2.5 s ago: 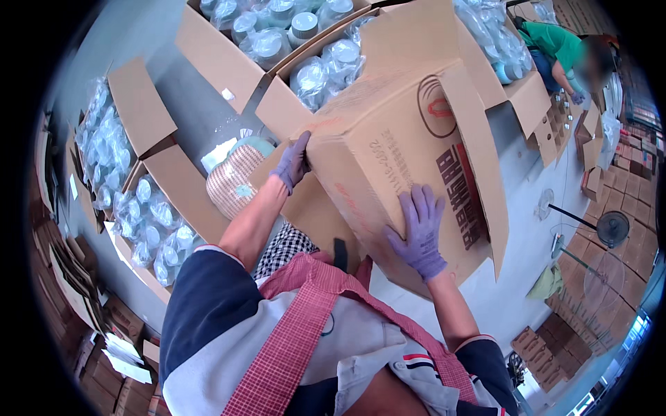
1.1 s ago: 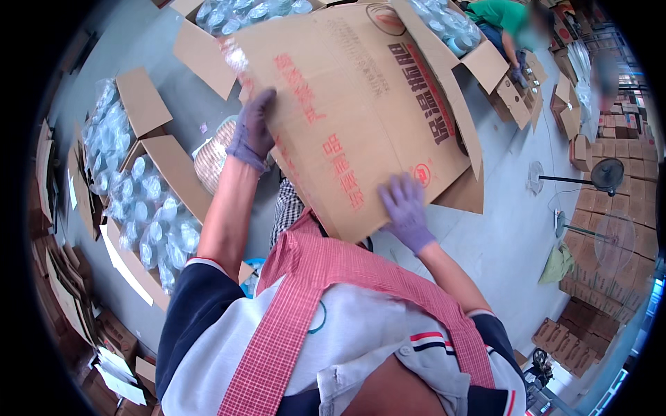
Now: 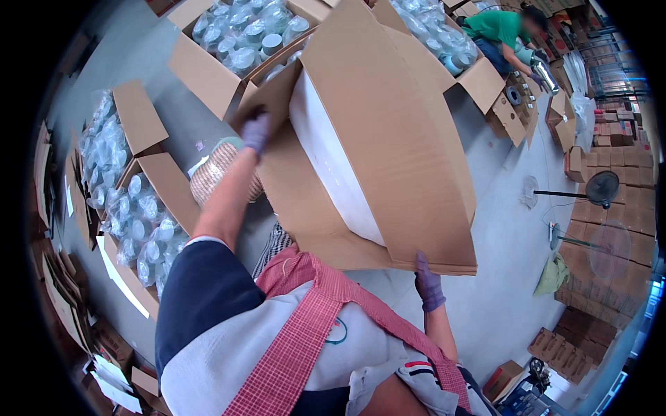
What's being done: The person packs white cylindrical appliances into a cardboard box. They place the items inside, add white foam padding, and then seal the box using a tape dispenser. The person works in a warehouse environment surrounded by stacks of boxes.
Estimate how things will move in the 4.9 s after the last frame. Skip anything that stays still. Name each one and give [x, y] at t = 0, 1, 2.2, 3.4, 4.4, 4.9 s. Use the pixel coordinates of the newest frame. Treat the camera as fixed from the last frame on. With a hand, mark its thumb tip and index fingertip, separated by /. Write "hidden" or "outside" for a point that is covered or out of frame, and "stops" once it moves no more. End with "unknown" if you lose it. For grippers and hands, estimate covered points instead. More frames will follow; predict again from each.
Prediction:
brown printed cardboard box: [359, 156] [359, 145] [354, 86] [326, 133] [111, 400] hidden
white foam sheet marked with a red 2: [331, 166] [271, 214] [278, 138] [230, 130] [85, 318] [87, 368]
left hand: [263, 116]/[261, 116] [268, 248]/[263, 236] [229, 159]/[233, 159] [227, 221]/[224, 217] [151, 382]/[145, 375] [141, 408]/[139, 405]
right hand: [415, 265]/[417, 252] [429, 249]/[437, 229] [354, 109]/[362, 94] unknown

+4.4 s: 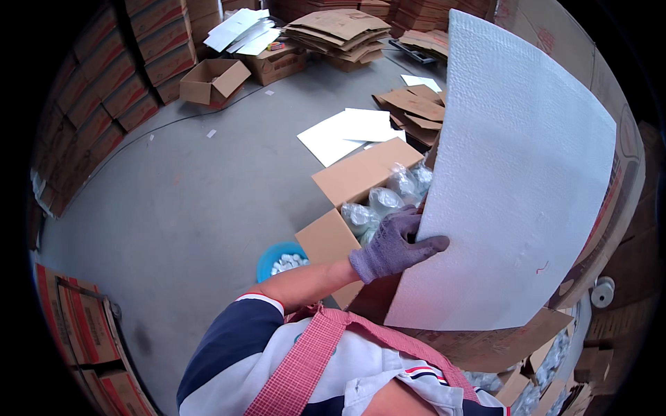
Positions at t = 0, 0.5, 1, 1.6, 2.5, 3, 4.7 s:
brown printed cardboard box: [583, 260] [485, 62] [429, 71] [377, 16] [384, 23] stops
white foam sheet marked with a red 2: [510, 182] [356, 23] outside outside [387, 18] [385, 109] [419, 86]
flattened printed cardboard box: [411, 116] [411, 116] [411, 116] [411, 116] [411, 116] [411, 116] [464, 60]
flattened printed cardboard box: [414, 102] [414, 102] [414, 102] [414, 102] [414, 102] [414, 102] [436, 117]
left hand: [442, 247]/[437, 232] [314, 90]/[314, 87] outside/[320, 4] outside [362, 24]/[366, 28] [387, 79]/[385, 83] [442, 39]/[442, 40]

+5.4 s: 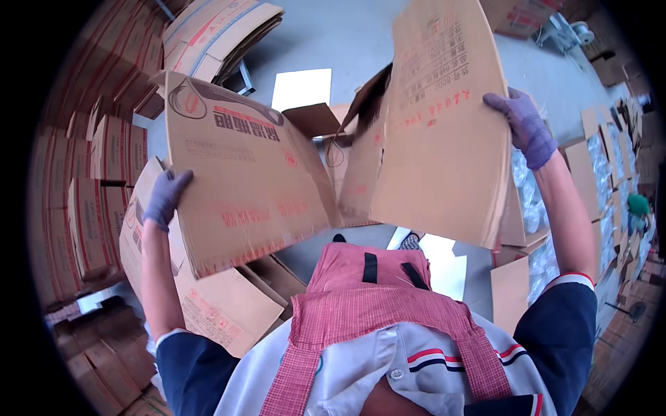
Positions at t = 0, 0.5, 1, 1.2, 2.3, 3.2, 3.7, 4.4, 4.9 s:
flattened printed cardboard box: [250, 172] [211, 183] [276, 188] [274, 183] [287, 187] [264, 171] [245, 184] [263, 179] [266, 158]
flattened printed cardboard box: [432, 135] [413, 109] [378, 118] [373, 144] [405, 133] [353, 149] [370, 122] [297, 138] [249, 111]
left hand: [187, 172]/[187, 171] [168, 133]/[174, 133] [261, 127]/[251, 136] [241, 113]/[236, 126] [278, 173]/[265, 174] [361, 191]/[342, 192] [364, 201]/[343, 197] [373, 230]/[353, 227] [378, 172]/[370, 159]
right hand: [488, 93]/[482, 89] [447, 19]/[445, 24] [379, 55]/[389, 51] [377, 116]/[379, 105] [432, 83]/[427, 67] [321, 136]/[318, 112] [398, 97]/[385, 84] [322, 163]/[310, 142] [300, 140]/[307, 121]

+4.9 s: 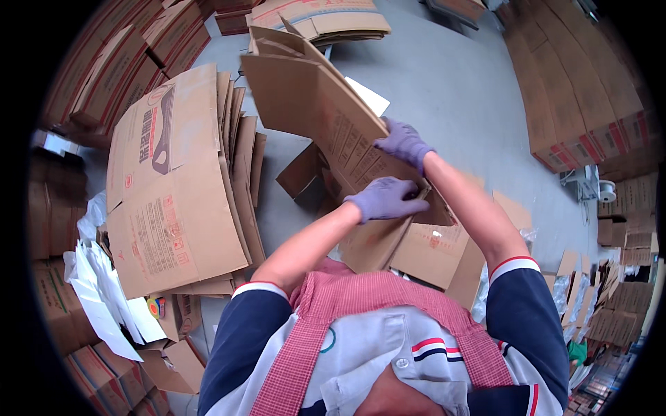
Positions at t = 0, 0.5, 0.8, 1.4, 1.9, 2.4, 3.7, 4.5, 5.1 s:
flattened printed cardboard box: [338, 135] [365, 123] [431, 42] [112, 185] [151, 207] [222, 197] hidden hidden hidden
flattened printed cardboard box: [349, 94] [240, 22] [184, 62] [105, 166] [138, 202] [188, 183] [188, 183] [188, 183] hidden
flattened printed cardboard box: [432, 244] [432, 244] [432, 244] [432, 244] [432, 244] [432, 244] [452, 217] [259, 232] [125, 240]
left hand: [415, 198]/[409, 186] [348, 117]/[364, 119] outside [95, 241]/[106, 214] [143, 289]/[148, 282] [264, 193]/[262, 180] [394, 209]/[384, 204] [272, 131]/[304, 116] [143, 291]/[146, 274]
right hand: [371, 141]/[380, 132] [464, 140]/[451, 101] [633, 261]/[658, 219] [150, 218]/[124, 216] [184, 285]/[178, 277] [402, 284]/[408, 284] [436, 269]/[443, 258] [280, 413]/[243, 384] [196, 301]/[188, 289]

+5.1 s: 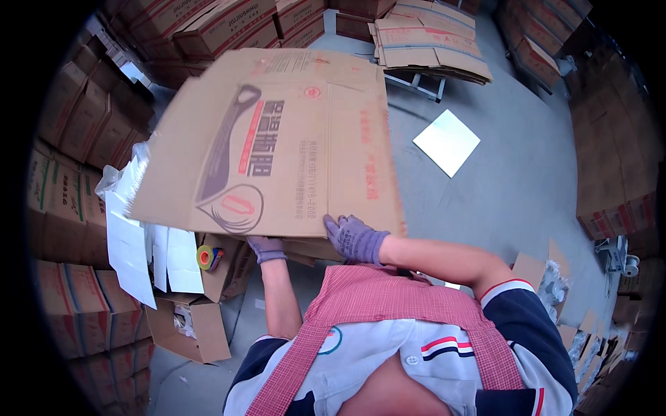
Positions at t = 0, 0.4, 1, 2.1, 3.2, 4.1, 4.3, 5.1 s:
flattened printed cardboard box: [276, 146] [292, 147] [364, 64] hidden hidden hidden hidden hidden
plain white foam sheet: [446, 142] [446, 142] [446, 142] [480, 173] [399, 330] [397, 311] [390, 308] [397, 334]
creased white foam sheet: [440, 304] [440, 304] [440, 304] [440, 304] [440, 304] [440, 304] [422, 301] [415, 332]
plain white foam sheet: hidden hidden hidden hidden [417, 365] [417, 365] [425, 345] [406, 341]
left hand: [242, 218]/[252, 202] [238, 241]/[229, 233] [441, 117]/[434, 112] [451, 133]/[449, 138] [459, 312]/[464, 317] [439, 302]/[443, 310] [443, 299]/[443, 301] [446, 315]/[439, 320]
right hand: [338, 240]/[332, 225] [445, 218]/[446, 210] [495, 160]/[492, 161] [493, 179]/[485, 184] [415, 316]/[407, 315] [432, 303]/[423, 303] [428, 299]/[417, 301] [446, 315]/[430, 318]

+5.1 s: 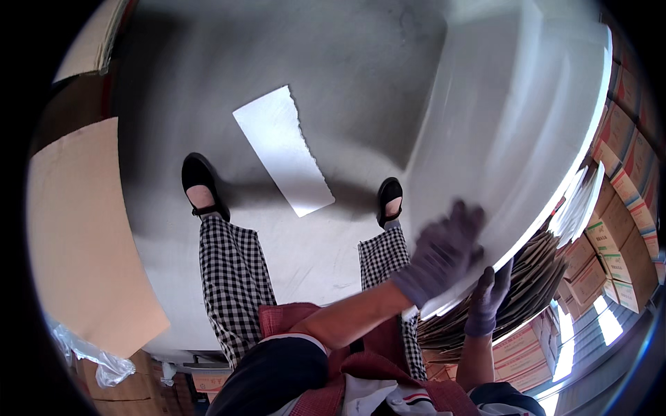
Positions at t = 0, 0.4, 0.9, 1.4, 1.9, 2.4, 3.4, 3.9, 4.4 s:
plain white foam sheet: [520, 166] [501, 160] [467, 109] [597, 205] [593, 209] [579, 201] [552, 194] [552, 194] hidden
creased white foam sheet: [499, 166] [488, 159] [517, 142] [621, 228] [604, 216] [584, 204] [552, 194] [552, 194] hidden
plain white foam sheet: [510, 135] [496, 155] [573, 185] [616, 247] [602, 224] [584, 207] [552, 194] [552, 194] hidden
torn white foam strip: [283, 151] [292, 146] [618, 246] [606, 322] [610, 262] [614, 207] hidden hidden hidden
tape dispenser with yellow tape roll: hidden hidden [556, 210] [556, 210] [556, 210] [556, 210] [541, 202] [640, 194] hidden
left hand: [469, 247]/[464, 209] [287, 152]/[250, 157] [541, 285]/[537, 242] unknown
right hand: [483, 261]/[500, 238] [473, 230]/[502, 216] [505, 316]/[546, 281] [594, 314]/[591, 298] [599, 260]/[597, 250] [587, 229]/[582, 222] [537, 199]/[531, 190] [634, 194]/[632, 180] unknown

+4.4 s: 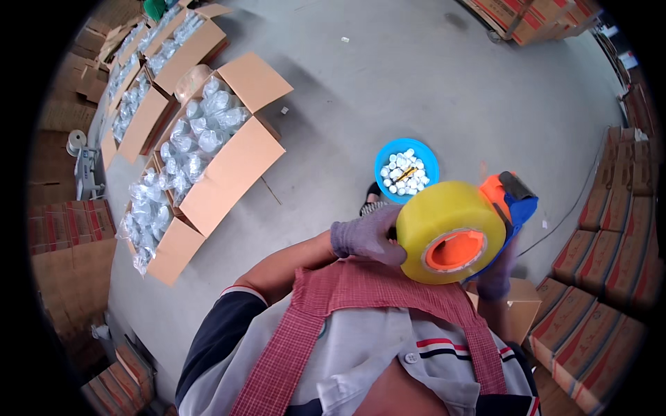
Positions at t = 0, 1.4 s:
tape dispenser with yellow tape roll: [463, 229] [318, 122]
small white scrap: [284, 110] [323, 127]
left hand: [405, 249]/[427, 228] [325, 123]/[324, 122]
right hand: [508, 216]/[488, 194] [335, 116]/[324, 127]

